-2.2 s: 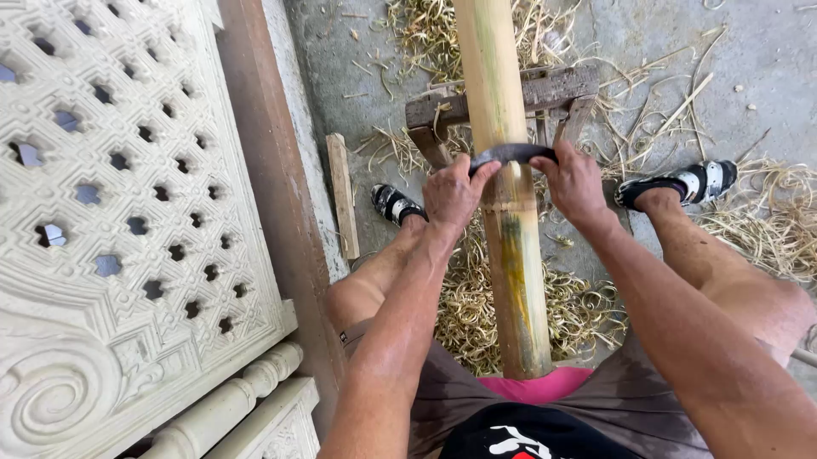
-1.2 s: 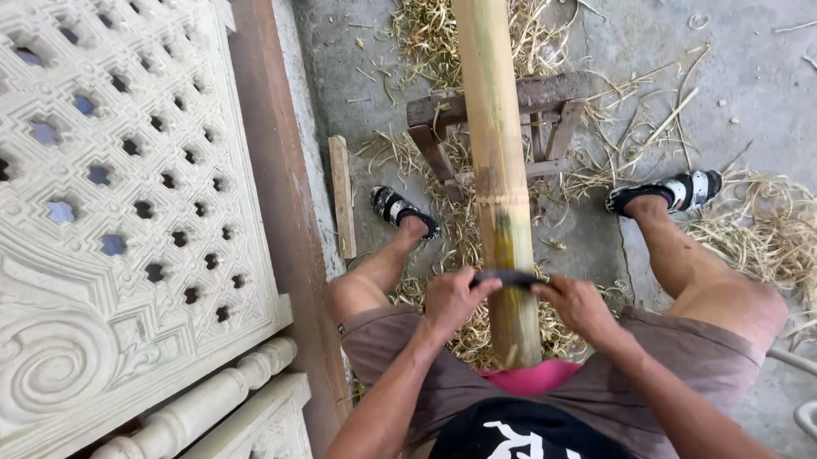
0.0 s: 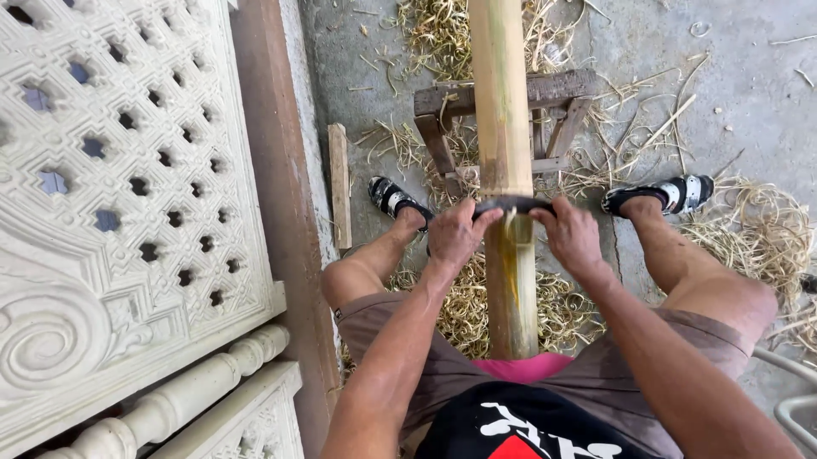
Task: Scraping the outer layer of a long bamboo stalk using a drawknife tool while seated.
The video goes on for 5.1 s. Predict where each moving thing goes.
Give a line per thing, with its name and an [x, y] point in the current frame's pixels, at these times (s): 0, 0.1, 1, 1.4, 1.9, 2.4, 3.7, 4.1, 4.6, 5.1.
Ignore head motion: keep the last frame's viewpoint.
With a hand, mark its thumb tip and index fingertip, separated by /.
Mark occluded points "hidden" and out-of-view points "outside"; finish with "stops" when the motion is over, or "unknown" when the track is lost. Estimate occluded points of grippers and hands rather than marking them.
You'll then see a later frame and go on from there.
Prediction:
curved metal knife: [509, 203] [509, 227] [507, 78] [510, 151] [512, 244] [503, 290] [478, 128] [482, 180] [488, 310] [475, 92]
left hand: [497, 215]/[471, 225] [497, 238]/[472, 247] [494, 90]/[471, 104] [500, 162]/[475, 171] [508, 256]/[482, 260] [499, 308]/[472, 304] [466, 141]/[446, 150] [473, 192]/[451, 199] [474, 314]/[450, 309] [464, 105]/[444, 119]
right hand: [534, 210]/[555, 218] [535, 233]/[555, 244] [529, 86]/[544, 91] [531, 160]/[550, 168] [541, 255]/[554, 262] [534, 298]/[545, 303] [510, 130]/[527, 140] [509, 188]/[534, 192] [515, 323]/[532, 323] [501, 97]/[524, 97]

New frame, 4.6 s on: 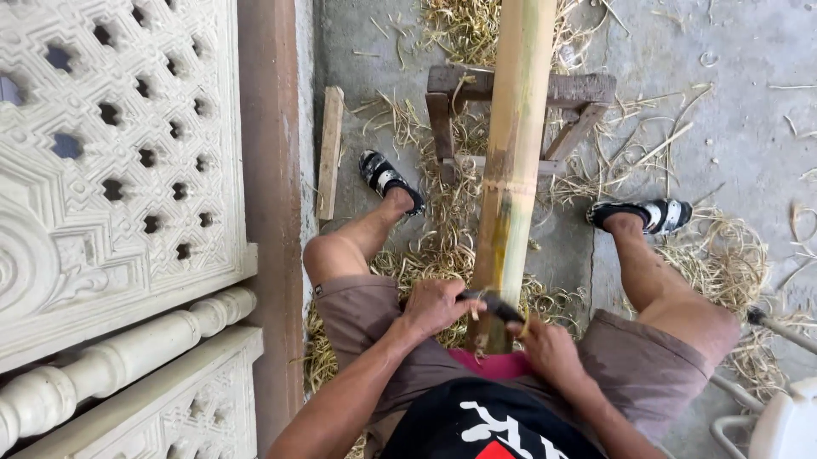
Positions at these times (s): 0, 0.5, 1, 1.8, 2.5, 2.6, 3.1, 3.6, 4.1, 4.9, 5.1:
curved metal knife: [493, 305] [519, 86] [509, 176] [514, 192] [509, 277] [508, 288] [530, 186] [510, 312] [427, 223] [431, 255] [437, 251]
long bamboo pole: [512, 171] [512, 171] [512, 171] [512, 171] [512, 171] [512, 171] [512, 171] [512, 171] [512, 171] [512, 171] [529, 153]
left hand: [485, 307]/[458, 299] [507, 97]/[481, 108] [499, 184]/[471, 191] [504, 201]/[476, 209] [506, 287]/[473, 280] [504, 301]/[473, 291] [524, 195]/[494, 195] [507, 327]/[474, 315] [424, 250]/[426, 256] [437, 263]/[440, 265] [441, 265]/[444, 267]
right hand: [515, 320]/[529, 323] [543, 97]/[564, 102] [535, 190]/[557, 197] [541, 202]/[556, 213] [533, 296]/[551, 305] [530, 316]/[537, 328] [551, 198]/[563, 200] [531, 332]/[539, 332] [511, 314]/[517, 313] [577, 268]/[599, 258] [492, 261]/[538, 251]

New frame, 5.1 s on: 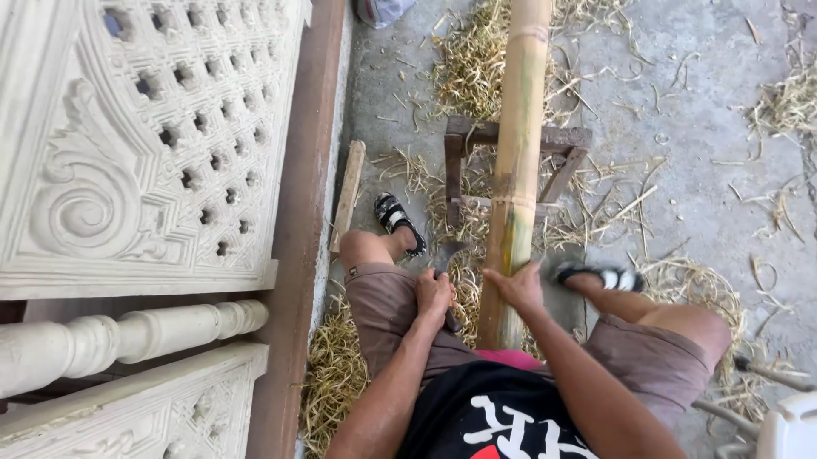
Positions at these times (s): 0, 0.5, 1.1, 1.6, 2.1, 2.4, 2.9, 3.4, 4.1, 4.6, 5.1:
curved metal knife: [442, 260] [441, 260] [433, 263] [431, 214] [474, 196] [467, 191] [515, 198] [520, 135] [514, 224] [508, 255] [522, 137]
long bamboo pole: [516, 176] [521, 157] [519, 174] [523, 171] [529, 149] [541, 160] stops
left hand: [445, 273]/[448, 275] [439, 274]/[436, 273] [432, 278]/[432, 276] [417, 253]/[423, 259] [451, 221]/[446, 238] [447, 205]/[438, 222] [506, 199]/[483, 209] [512, 135]/[488, 142] [509, 226]/[484, 230] [502, 252]/[479, 262] [509, 140]/[486, 147]
right hand: [489, 269]/[529, 268] [483, 262]/[526, 264] [485, 272]/[520, 271] [485, 269]/[523, 267] [483, 263]/[517, 266] [541, 245]/[544, 246] [545, 205]/[549, 201] [536, 147]/[543, 154] [536, 237]/[541, 249] [529, 270]/[536, 283] [537, 149]/[545, 157]

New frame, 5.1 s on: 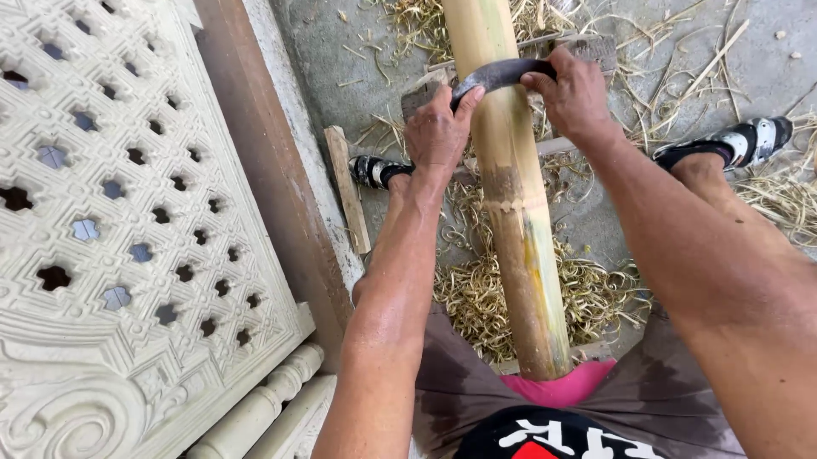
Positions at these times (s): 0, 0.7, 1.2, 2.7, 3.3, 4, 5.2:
curved metal knife: [498, 73] [516, 196] [523, 261] [499, 75] [506, 129] [522, 232] [531, 266]
left hand: [479, 92]/[454, 110] [501, 215]/[480, 231] [517, 273]/[488, 288] [484, 90]/[460, 110] [492, 146]/[464, 163] [505, 248]/[483, 260] [524, 282]/[495, 291]
right hand: [525, 78]/[543, 79] [547, 198]/[565, 207] [561, 270]/[574, 273] [524, 81]/[547, 80] [531, 134]/[560, 136] [551, 236]/[575, 242] [560, 267]/[579, 270]

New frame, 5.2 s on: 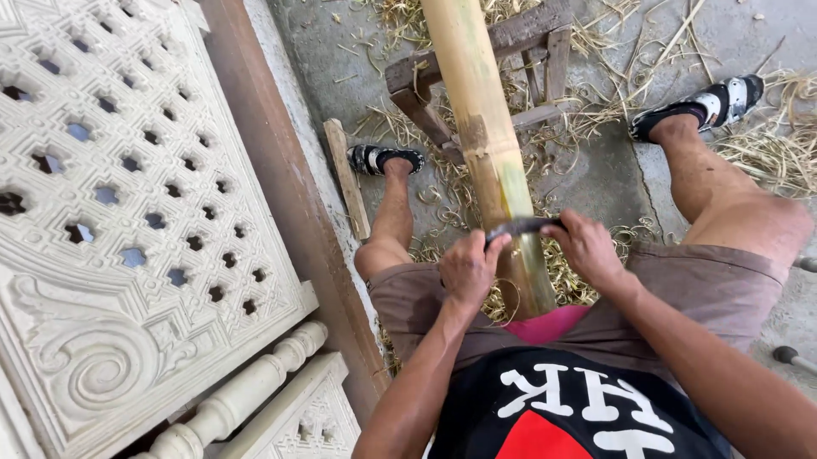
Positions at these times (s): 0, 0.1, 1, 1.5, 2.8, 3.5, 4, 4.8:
curved metal knife: [517, 226] [527, 262] [476, 76] [508, 172] [490, 137] [521, 275] [474, 88] [507, 219]
left hand: [509, 239]/[483, 250] [515, 266]/[490, 277] [459, 94]/[445, 107] [495, 188]/[476, 202] [475, 153]/[462, 161] [508, 280]/[482, 278] [459, 104]/[447, 116] [493, 231]/[474, 238]
right hand: [545, 227]/[564, 230] [558, 270]/[572, 267] [505, 77]/[529, 75] [532, 173]/[560, 176] [515, 138]/[547, 138] [550, 296]/[575, 297] [500, 90]/[524, 90] [534, 227]/[557, 231]

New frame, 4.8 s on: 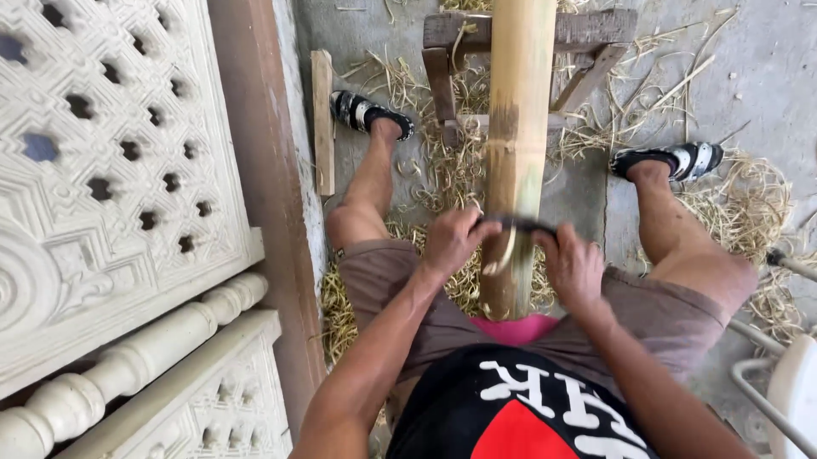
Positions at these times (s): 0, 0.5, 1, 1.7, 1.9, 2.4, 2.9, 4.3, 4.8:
curved metal knife: [513, 222] [514, 153] [511, 115] [510, 231] [506, 284] [528, 141] [516, 262] [379, 187] [402, 201]
long bamboo pole: [516, 150] [516, 150] [516, 150] [516, 150] [516, 150] [516, 150] [516, 150] [551, 79] [523, 61]
left hand: [498, 229]/[473, 231] [497, 159]/[481, 167] [495, 124]/[475, 130] [495, 239]/[474, 243] [495, 285]/[478, 279] [514, 150]/[492, 153] [507, 272]/[479, 270] [376, 233]/[385, 247] [393, 235]/[400, 248]
right hand: [538, 236]/[555, 245] [541, 164]/[558, 174] [538, 119]/[559, 128] [533, 242]/[554, 255] [525, 305]/[544, 314] [546, 149]/[564, 149] [537, 275]/[549, 279] [480, 240]/[533, 235] [483, 237]/[525, 225]

